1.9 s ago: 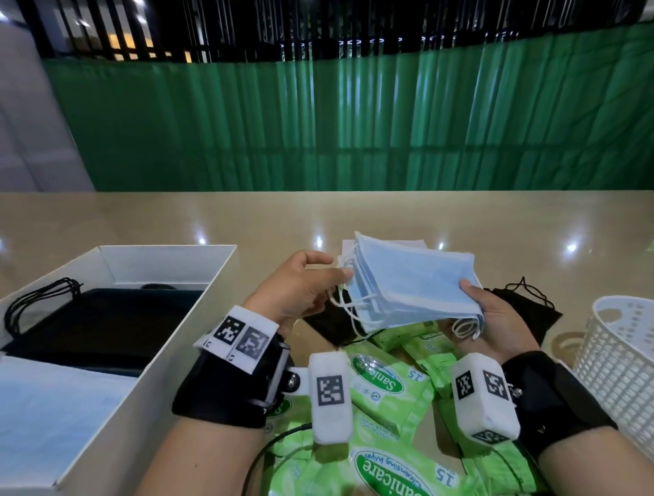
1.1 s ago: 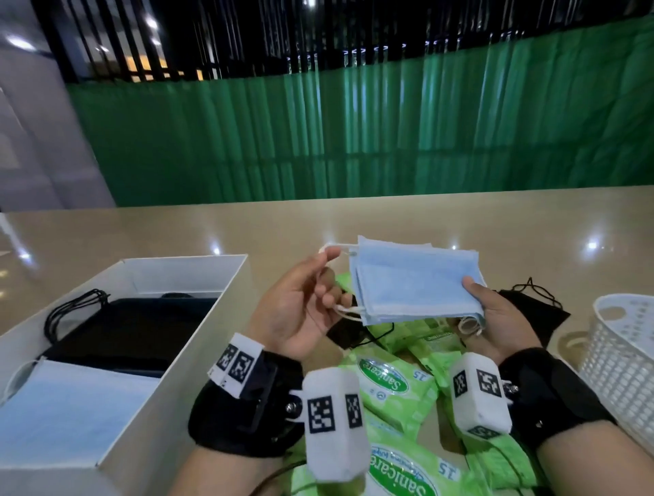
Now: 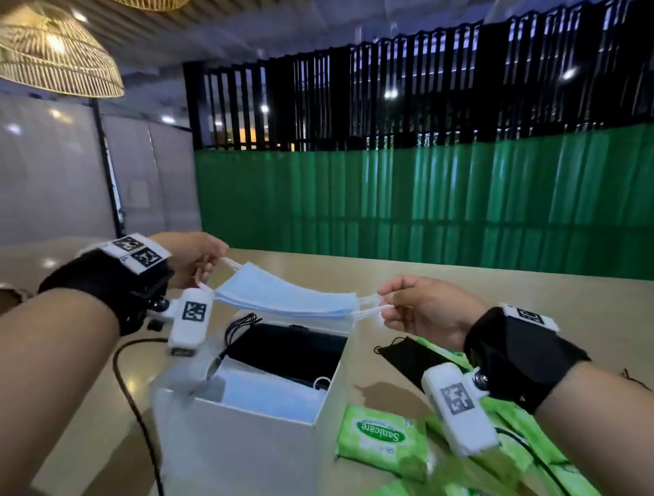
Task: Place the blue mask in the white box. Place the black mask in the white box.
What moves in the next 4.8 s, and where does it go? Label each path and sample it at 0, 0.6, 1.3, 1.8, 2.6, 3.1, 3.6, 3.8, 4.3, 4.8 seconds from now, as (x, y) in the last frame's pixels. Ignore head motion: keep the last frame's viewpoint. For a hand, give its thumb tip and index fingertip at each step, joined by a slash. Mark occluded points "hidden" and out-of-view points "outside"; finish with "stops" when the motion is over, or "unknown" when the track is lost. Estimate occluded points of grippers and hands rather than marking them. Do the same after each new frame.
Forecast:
stack of blue masks: (286, 297) (257, 388) (255, 395) stops
black mask: (414, 360) (414, 360) (414, 360) (417, 355) (420, 350) (424, 373) (469, 357) (524, 404) outside (489, 454)
black mask: (620, 395) (620, 395) (620, 395) (620, 395) (620, 395) (637, 403) (614, 415) (626, 416) (624, 464) (627, 458)
left hand: (219, 255)/(220, 254) (189, 359)/(199, 368) (381, 281)/(382, 282) unknown
right hand: (385, 301)/(383, 293) (324, 386)/(317, 390) (496, 321)/(494, 328) (595, 440)/(592, 410) (589, 460)/(580, 425) (602, 463)/(598, 431) (619, 411)/(628, 413) (605, 405)/(624, 402) (608, 476)/(629, 477) (640, 482)/outside

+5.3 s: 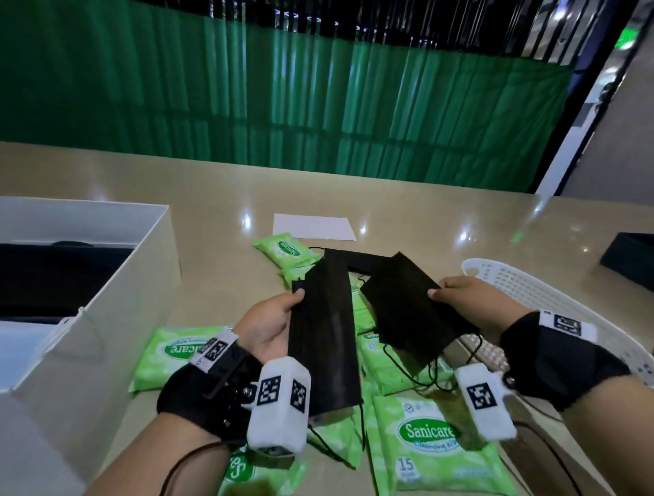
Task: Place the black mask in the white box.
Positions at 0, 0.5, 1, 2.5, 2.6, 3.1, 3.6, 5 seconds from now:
black mask: (325, 335) (342, 352) (370, 356) (338, 341) (337, 337) (317, 292) (299, 304) (332, 324)
black mask: (417, 307) (410, 302) (432, 265) (358, 333) (357, 330) (331, 291) (305, 304) hidden
black mask: (404, 325) (396, 339) (383, 320) (383, 320) (383, 320) (394, 317) (401, 315) (334, 320)
left hand: (305, 294)/(337, 307) (311, 308)/(341, 323) (337, 304)/(376, 314) (319, 312)/(345, 319) (322, 313)/(346, 321) (306, 282)/(332, 283) (293, 286)/(308, 284) (282, 278)/(323, 286)
right hand: (426, 292)/(440, 307) (415, 294)/(400, 297) (446, 265)/(426, 257) (358, 325)/(343, 398) (343, 377)/(352, 412) (362, 333)/(363, 332) (400, 301)/(420, 310) (331, 314)/(338, 308)

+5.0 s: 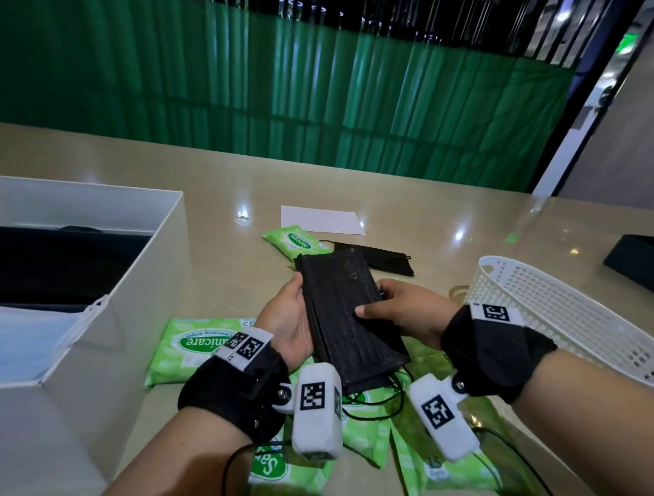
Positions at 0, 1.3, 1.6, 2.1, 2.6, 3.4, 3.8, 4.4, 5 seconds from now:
black mask: (347, 319) (358, 327) (356, 324) (327, 302) (323, 311) (326, 316) (344, 316) (362, 299) (360, 308)
black mask: (353, 315) (362, 325) (364, 317) (332, 298) hidden hidden hidden hidden hidden
black mask: (376, 259) (376, 259) (376, 259) (370, 257) (346, 251) (381, 239) (353, 311) hidden hidden
left hand: (300, 271)/(341, 280) (320, 283)/(351, 296) (324, 279)/(349, 289) (317, 286)/(335, 288) (307, 296)/(316, 293) (299, 282)/(325, 290) (300, 264)/(338, 282) (392, 236)/(373, 227) (367, 247)/(379, 236)
right hand: (351, 309)/(356, 303) (353, 293)/(345, 299) (351, 294)/(344, 285) (373, 254)/(383, 248) (380, 272)/(379, 273) (380, 206)/(367, 206) (353, 268)/(353, 272) (372, 276)/(386, 228) (369, 294)/(358, 245)

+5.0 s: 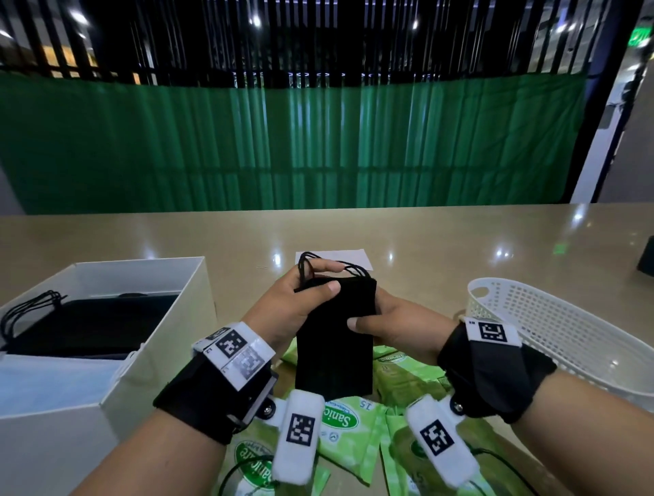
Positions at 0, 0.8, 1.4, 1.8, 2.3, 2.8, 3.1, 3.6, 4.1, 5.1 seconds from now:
black mask: (336, 337) (319, 286) (328, 273) (320, 265) (90, 237) (89, 311) (107, 322) stops
left hand: (336, 287)/(342, 278) (245, 214)/(252, 207) (251, 217)/(251, 203) (263, 241)/(263, 188) (41, 212)/(58, 174) (46, 298)/(55, 272) (71, 311)/(54, 308) (77, 361)/(72, 342) (66, 356)/(76, 339) (85, 381)/(120, 375)
right hand: (346, 326)/(334, 285) (388, 303)/(384, 305) (417, 293)/(420, 287) (368, 289)/(367, 290) (241, 240)/(244, 225) (179, 280)/(169, 286) (149, 312)/(156, 304) (156, 313)/(160, 317) (161, 316)/(156, 319) (157, 312)/(153, 322)

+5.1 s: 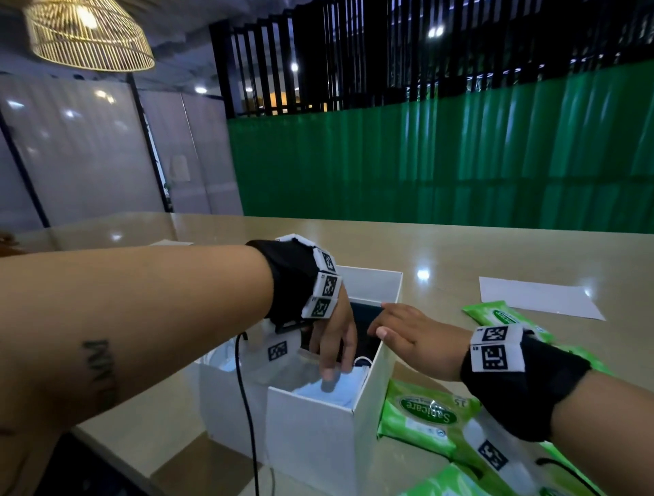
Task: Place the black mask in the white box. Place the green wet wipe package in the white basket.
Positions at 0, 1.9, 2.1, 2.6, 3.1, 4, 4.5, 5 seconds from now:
green wet wipe package: (573, 435) (573, 435) (573, 435) (573, 435) (573, 435) (573, 435) (580, 432) (557, 390)
left hand: (321, 376)/(341, 377) (245, 351)/(261, 344) (268, 328)/(276, 317) (328, 320)/(311, 313) (359, 271)/(349, 271) (538, 427)/(506, 398) (552, 436)/(503, 422) (549, 343)/(529, 343)
right hand: (376, 326)/(365, 332) (377, 327)/(363, 339) (377, 327)/(366, 340) (376, 327)/(362, 333) (433, 335)/(414, 302) outside outside outside

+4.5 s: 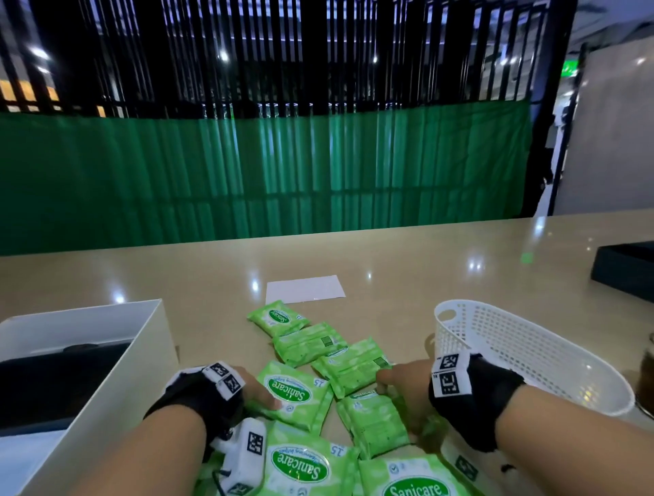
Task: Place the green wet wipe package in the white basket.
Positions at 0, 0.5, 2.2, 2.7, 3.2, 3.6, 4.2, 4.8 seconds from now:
green wet wipe package: (292, 394) (273, 367) (275, 353) (214, 254) (118, 219) (198, 291) (259, 322) (255, 352)
green wet wipe package: (374, 422) (385, 414) (393, 423) (393, 423) hidden hidden hidden hidden
white plastic basket: (531, 356) (531, 356) (513, 370) (486, 295) (253, 352) (297, 365) (321, 364) (321, 364)
left hand: (289, 404)/(258, 410) (276, 331)/(270, 334) (270, 367)/(293, 347) (193, 254)/(210, 237) (77, 209)/(88, 178) (183, 265)/(179, 236) (253, 287)/(244, 260) (268, 351)/(249, 317)
right hand: (412, 437)/(379, 388) (406, 455)/(407, 401) (444, 373)/(439, 344) (461, 331)/(476, 339) (267, 378)/(273, 374) (316, 388)/(322, 386) (338, 392)/(350, 387) (336, 393)/(351, 384)

